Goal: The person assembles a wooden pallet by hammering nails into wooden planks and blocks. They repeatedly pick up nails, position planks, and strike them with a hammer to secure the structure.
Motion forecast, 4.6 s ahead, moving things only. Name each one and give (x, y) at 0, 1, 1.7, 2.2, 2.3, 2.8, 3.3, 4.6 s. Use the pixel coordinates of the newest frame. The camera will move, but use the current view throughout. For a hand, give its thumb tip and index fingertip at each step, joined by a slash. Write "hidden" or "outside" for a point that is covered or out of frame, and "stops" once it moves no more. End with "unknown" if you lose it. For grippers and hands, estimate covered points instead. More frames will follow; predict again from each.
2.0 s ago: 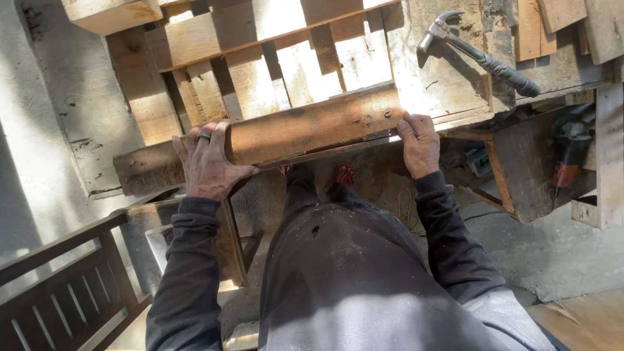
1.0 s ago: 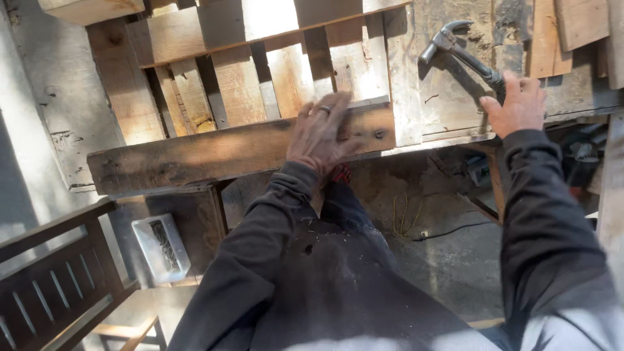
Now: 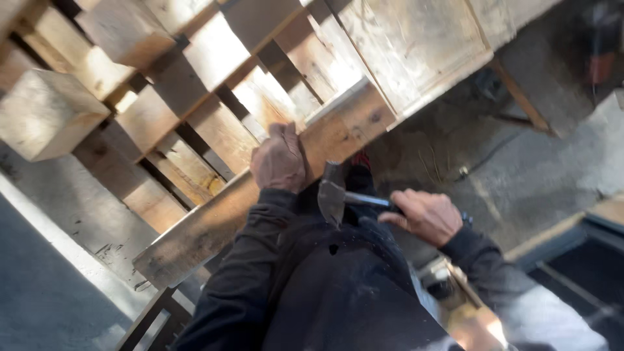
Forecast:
long brown wooden plank: (268, 185) (277, 174) (273, 175) (254, 181) (251, 179) (297, 139) (298, 146) (313, 164)
claw hammer with black grip: (380, 203) (393, 195) (434, 155) (401, 138) (404, 129) (501, 97) (488, 131) (455, 95)
left hand: (291, 127)/(286, 137) (299, 120)/(297, 124) (302, 119)/(301, 126) (307, 128)/(290, 113) (333, 156)/(301, 107) (338, 111)/(323, 116) (340, 109)/(324, 117) (393, 80)/(373, 54)
right hand: (388, 214)/(404, 200) (399, 207)/(417, 196) (423, 177)/(434, 162) (399, 166)/(416, 141) (408, 161)/(419, 137) (491, 118)/(496, 102) (477, 155)/(481, 138) (443, 127)/(459, 117)

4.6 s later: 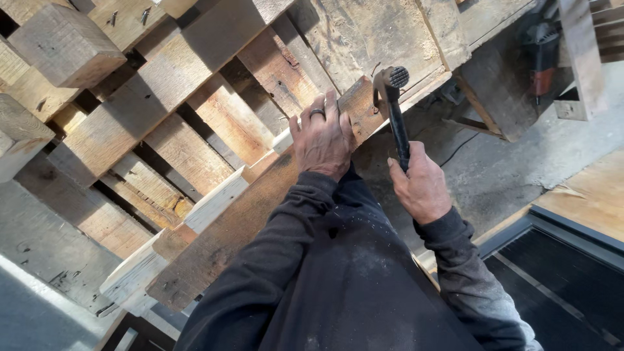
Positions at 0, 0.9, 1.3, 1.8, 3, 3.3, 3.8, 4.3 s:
long brown wooden plank: (273, 195) (253, 195) (263, 197) (246, 214) (262, 202) (259, 203) (260, 200) (269, 192)
claw hammer with black grip: (400, 137) (425, 182) (410, 161) (386, 170) (434, 81) (408, 45) (413, 136) (381, 170)
left hand: (346, 116)/(327, 90) (323, 106)/(317, 83) (331, 114)/(325, 92) (313, 130)/(305, 102) (316, 120)/(305, 93) (308, 116)/(298, 93) (352, 141)/(339, 117) (358, 144)/(326, 98)
right hand: (392, 161)/(405, 152) (412, 201)/(411, 196) (395, 175)/(399, 172) (365, 187)/(379, 178) (452, 73)/(442, 62) (427, 30)/(412, 26) (447, 150)/(420, 119) (392, 196)/(394, 154)

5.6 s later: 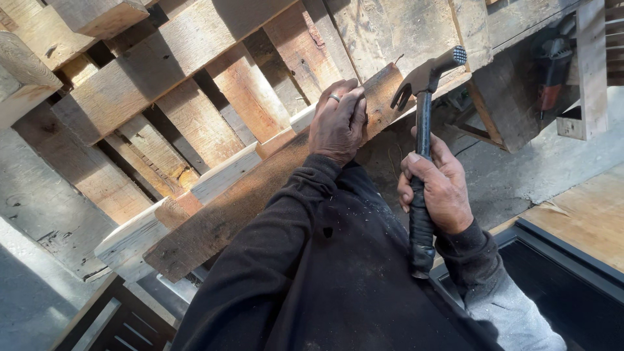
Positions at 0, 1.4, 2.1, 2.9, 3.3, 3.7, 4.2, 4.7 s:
claw hammer with black grip: (422, 151) (429, 145) (422, 178) (428, 158) (453, 139) (550, 177) (566, 186) (458, 118)
left hand: (364, 101)/(361, 89) (375, 103)/(367, 92) (344, 94)/(327, 90) (350, 94)/(333, 87) (348, 92)/(332, 83) (349, 91)/(332, 80) (348, 90)/(331, 79) (369, 110)/(344, 93)
right hand: (414, 155)/(413, 127) (425, 157)/(412, 157) (432, 194)/(434, 173) (433, 174)/(430, 165) (459, 149)/(442, 157) (527, 172)/(487, 155) (508, 198)/(494, 163) (459, 129)/(445, 139)

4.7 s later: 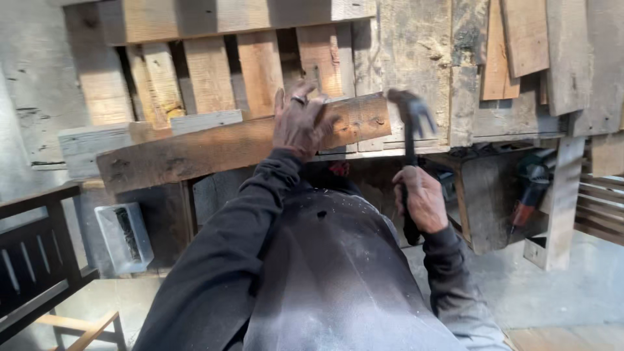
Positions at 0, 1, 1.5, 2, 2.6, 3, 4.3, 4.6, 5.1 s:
long brown wooden plank: (244, 145) (237, 127) (238, 122) (242, 120) (239, 121) (240, 129) (247, 110) stops
claw hammer with black grip: (410, 164) (435, 145) (400, 70) (411, 70) (426, 82) (488, 107) (403, 202) (390, 177) (371, 158)
left hand: (338, 119)/(324, 98) (273, 117)/(262, 94) (306, 90)/(295, 95) (309, 88)/(299, 90) (307, 96)/(303, 90) (289, 133)/(266, 112) (314, 131)/(293, 84) (343, 105)/(334, 83) (339, 102)/(334, 84)
right hand: (407, 172)/(396, 180) (513, 148)/(499, 136) (428, 16)/(421, 34) (433, 21)/(433, 41) (478, 40)/(458, 56) (519, 118)/(513, 118) (375, 210)/(375, 203) (376, 187)/(380, 184) (351, 156)/(362, 163)

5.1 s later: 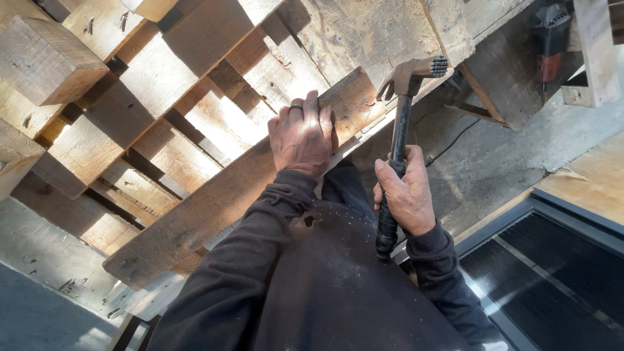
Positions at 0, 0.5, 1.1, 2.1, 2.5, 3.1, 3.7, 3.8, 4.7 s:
long brown wooden plank: (249, 180) (240, 187) (232, 191) (226, 180) (217, 185) (227, 186) (231, 186) stops
claw hammer with black grip: (399, 151) (405, 191) (412, 154) (383, 19) (406, 4) (434, 104) (386, 146) (364, 144) (460, 145)
left hand: (329, 110)/(312, 91) (328, 106)/(309, 84) (318, 107)/(312, 95) (305, 84)/(297, 98) (301, 81)/(293, 92) (321, 95)/(306, 84) (321, 103)/(312, 88) (315, 103)/(309, 87) (315, 93)/(306, 88)
right hand: (379, 163)/(391, 159) (388, 189)/(390, 194) (405, 169)/(410, 160) (399, 32)/outside (422, 20)/outside (434, 127)/(441, 119) (369, 162)/(364, 142) (350, 155)/(353, 138) (430, 172)/(435, 154)

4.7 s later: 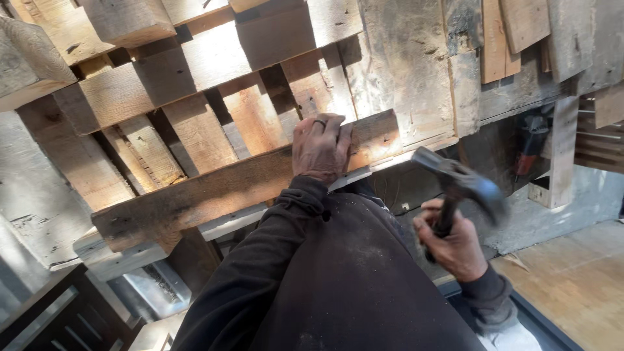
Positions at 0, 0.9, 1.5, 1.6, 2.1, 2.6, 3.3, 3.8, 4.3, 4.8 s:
long brown wooden plank: (249, 183) (251, 183) (264, 176) (264, 176) (271, 195) (269, 204) (191, 192) (203, 144) (199, 148) (201, 200)
claw hammer with black grip: (449, 210) (454, 221) (454, 195) (460, 186) (446, 196) (409, 158) (434, 150) (382, 132) (358, 154) (358, 154)
left hand: (349, 129)/(342, 123) (330, 123)/(327, 114) (302, 183)/(305, 143) (287, 182)/(299, 145) (282, 199)/(273, 187) (282, 199)/(272, 186) (245, 177)/(234, 168) (279, 144)/(248, 117) (66, 187)/(63, 201) (56, 259)/(64, 254)
right hand: (419, 223)/(427, 210) (446, 234)/(442, 222) (442, 209)/(438, 200) (448, 202)/(442, 193) (436, 210)/(430, 197) (407, 167)/(405, 173) (430, 151)/(429, 153) (367, 122)/(374, 104) (306, 97)/(318, 73) (354, 132)/(355, 114)

